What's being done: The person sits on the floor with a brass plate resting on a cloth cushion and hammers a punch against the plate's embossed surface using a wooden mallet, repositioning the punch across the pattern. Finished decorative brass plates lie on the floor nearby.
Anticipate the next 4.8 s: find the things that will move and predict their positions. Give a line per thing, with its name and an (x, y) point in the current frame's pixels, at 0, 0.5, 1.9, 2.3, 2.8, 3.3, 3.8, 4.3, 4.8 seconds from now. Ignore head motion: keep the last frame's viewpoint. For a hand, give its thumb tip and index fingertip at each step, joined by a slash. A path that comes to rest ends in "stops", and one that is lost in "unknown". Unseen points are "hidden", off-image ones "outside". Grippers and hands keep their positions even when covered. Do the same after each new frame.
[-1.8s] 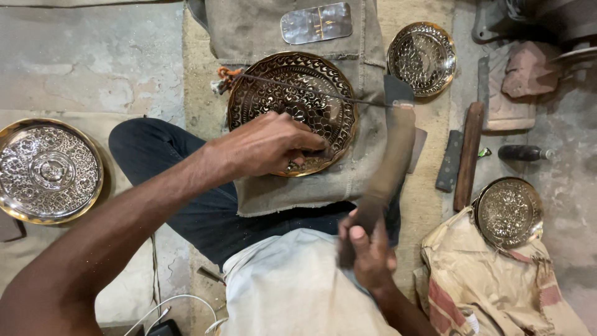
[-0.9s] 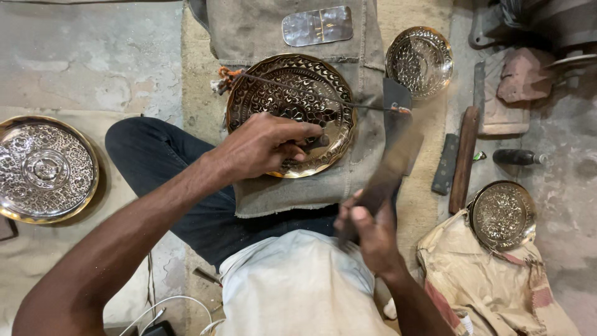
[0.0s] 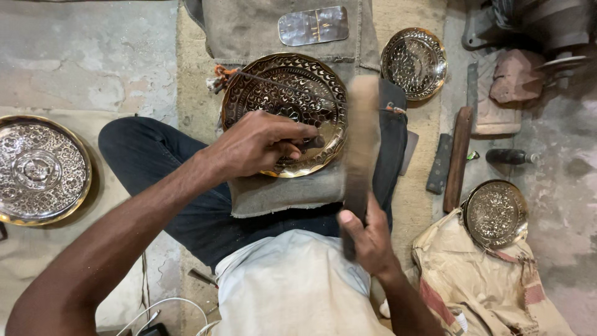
wooden stick mallet: (359, 166) (399, 168) (345, 158) (380, 151) (359, 147) (355, 98) (347, 94) (378, 74) (334, 107)
small metal punch: (312, 143) (316, 141) (308, 135) (317, 129) (311, 122) (306, 121) (309, 118) (309, 118) (299, 122)
left hand: (297, 149)/(316, 129) (302, 155)/(320, 131) (300, 143)/(319, 121) (303, 140)/(317, 115) (304, 137)/(311, 111) (301, 141)/(308, 117) (302, 135)/(308, 115) stops
right hand: (344, 214)/(343, 199) (352, 212)/(353, 198) (349, 205)/(352, 193) (370, 203)/(368, 189) (360, 206)/(364, 192) (382, 153)/(405, 111) (389, 142)/(396, 99) (390, 145)/(399, 105) (380, 148)/(391, 108)

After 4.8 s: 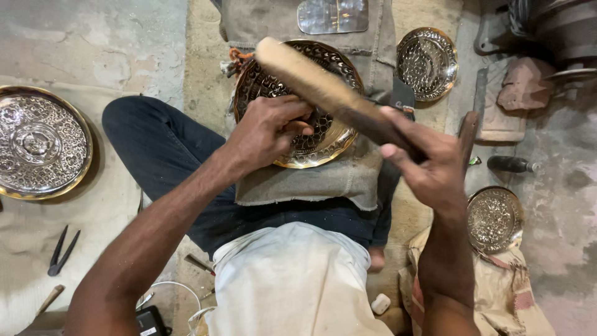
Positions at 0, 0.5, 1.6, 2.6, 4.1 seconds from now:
wooden stick mallet: (343, 101) (353, 100) (379, 68) (371, 75) (365, 65)
small metal punch: (307, 114) (314, 110) (319, 102) (321, 101) (307, 102)
left hand: (311, 127)/(317, 108) (306, 114)/(315, 105) (314, 119)/(320, 97) (315, 119)/(320, 103) (303, 116)/(308, 102)
right hand: (387, 146)/(400, 107) (387, 149)/(401, 109) (391, 139)/(408, 106) (389, 142)/(403, 102) (381, 136)/(382, 113)

